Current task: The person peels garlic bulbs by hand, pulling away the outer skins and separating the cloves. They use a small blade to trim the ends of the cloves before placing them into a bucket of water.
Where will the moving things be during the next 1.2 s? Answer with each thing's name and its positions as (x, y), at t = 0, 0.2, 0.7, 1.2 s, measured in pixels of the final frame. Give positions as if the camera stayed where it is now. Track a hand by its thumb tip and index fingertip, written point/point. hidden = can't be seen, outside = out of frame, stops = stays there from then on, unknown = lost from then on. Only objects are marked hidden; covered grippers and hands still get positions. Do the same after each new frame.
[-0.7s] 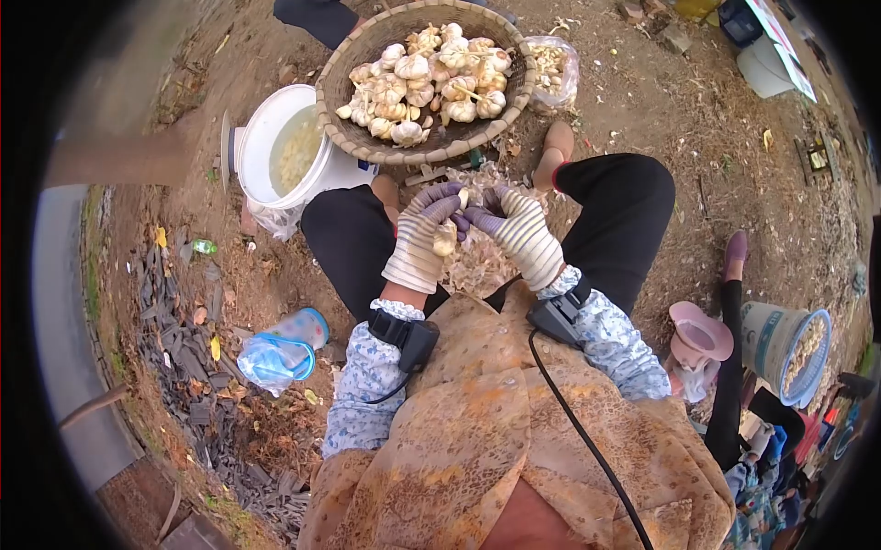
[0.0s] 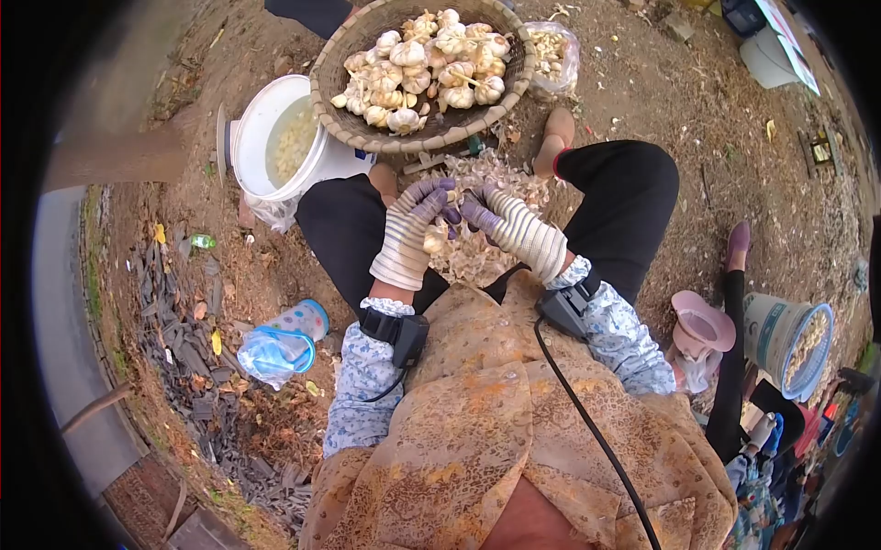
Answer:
garlic clove: (456, 197) (454, 202) (452, 213) (451, 214)
left hand: (444, 193)/(450, 186) (446, 194)/(452, 188) (444, 203)/(453, 202) (448, 200)/(461, 207)
right hand: (464, 203)/(463, 200) (462, 214)/(463, 213) (462, 222)/(462, 217) (461, 228)/(457, 213)

